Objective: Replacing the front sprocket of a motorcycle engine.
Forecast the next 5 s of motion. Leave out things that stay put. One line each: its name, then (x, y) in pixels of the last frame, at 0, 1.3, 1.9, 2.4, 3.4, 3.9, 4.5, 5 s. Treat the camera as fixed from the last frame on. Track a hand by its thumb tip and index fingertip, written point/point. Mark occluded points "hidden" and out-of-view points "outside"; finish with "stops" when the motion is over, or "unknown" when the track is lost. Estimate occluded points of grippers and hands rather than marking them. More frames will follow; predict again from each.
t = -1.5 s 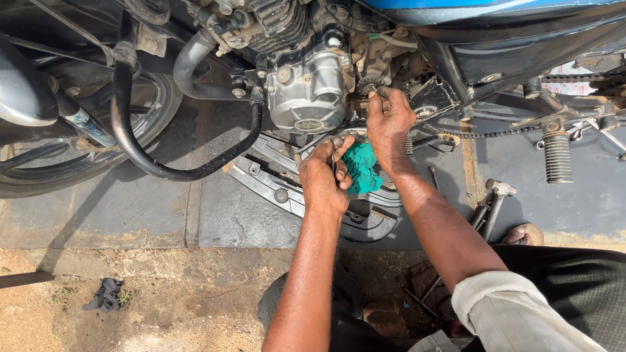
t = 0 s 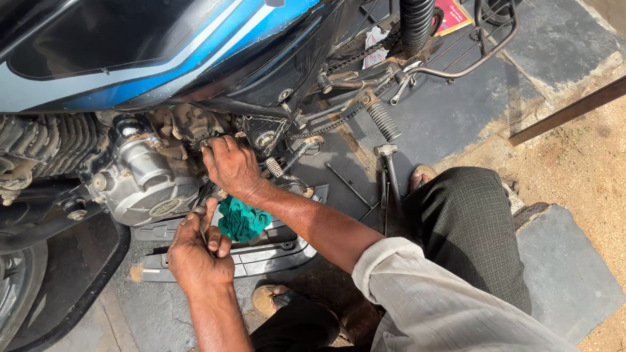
left hand: (189, 217)/(197, 211) (181, 222)/(187, 219) (192, 227)/(187, 219) (175, 228)/(179, 216) (203, 211)/(206, 212) (198, 209)/(206, 218) (189, 209)/(193, 226) (190, 210)/(196, 217)
right hand: (204, 151)/(212, 143) (200, 147)/(205, 157) (186, 161)/(195, 153) (193, 167)/(202, 171) (213, 210)/(206, 204) (211, 204)/(208, 198) (189, 163)/(191, 159) (187, 163)/(192, 158)

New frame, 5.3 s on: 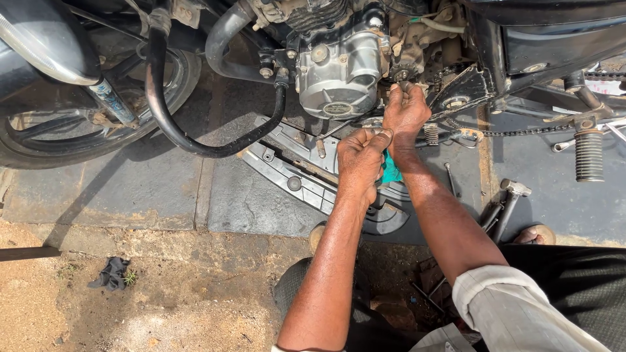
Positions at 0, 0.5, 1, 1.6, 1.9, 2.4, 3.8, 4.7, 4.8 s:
long thin metal bolt: hidden hidden (376, 161) (408, 152) (404, 126) (400, 115) (392, 111) (388, 116) (389, 118)
left hand: (388, 132)/(389, 138) (389, 134)/(388, 136) (372, 137)/(377, 125) (406, 130)/(404, 121) (403, 124)/(407, 122) (400, 124)/(400, 118) (394, 117)/(398, 124) (391, 124)/(395, 134) (391, 129)/(395, 140)
right hand: (395, 85)/(400, 85) (396, 84)/(398, 87) (403, 82)/(397, 95) (409, 162)/(407, 159) (406, 141)/(404, 148) (403, 133)/(400, 136) (398, 124)/(391, 125) (396, 135)/(394, 145) (395, 134)/(392, 146)

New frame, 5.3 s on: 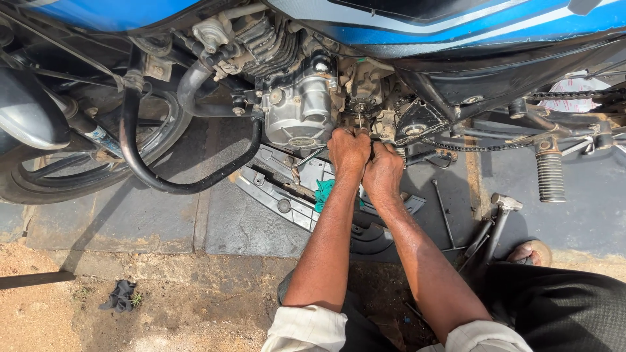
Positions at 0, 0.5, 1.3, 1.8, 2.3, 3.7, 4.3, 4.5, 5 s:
left hand: (363, 132)/(361, 140) (360, 134)/(361, 142) (353, 128)/(354, 143) (350, 138)/(352, 150) (352, 129)/(356, 130) (350, 131)/(350, 144) (347, 132)/(347, 150) stops
right hand: (367, 152)/(369, 154) (372, 138)/(367, 147) (367, 141)/(361, 146) (375, 135)/(371, 142) (363, 139)/(377, 132) (362, 136)/(372, 139) (369, 132)/(367, 140) (376, 130)/(365, 143) (369, 128)/(363, 136)

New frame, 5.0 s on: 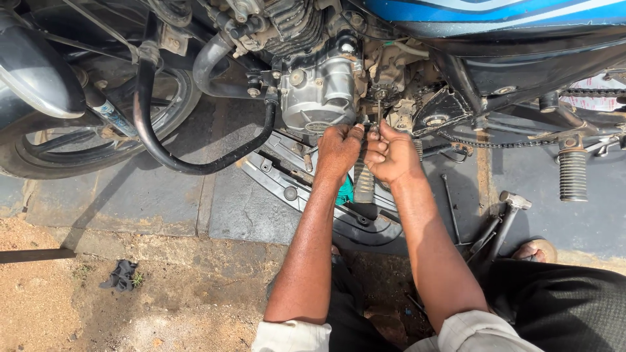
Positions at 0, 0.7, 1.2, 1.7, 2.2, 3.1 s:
left hand: (359, 126)/(358, 142) (361, 127)/(360, 144) (360, 127)/(360, 143) (362, 124)/(360, 138) (363, 122)/(362, 137) (381, 124)/(379, 136)
right hand: (382, 122)/(375, 130) (382, 127)/(378, 139) (390, 122)/(376, 134) (385, 124)/(378, 133) (386, 114)/(381, 123) (377, 108)/(375, 117)

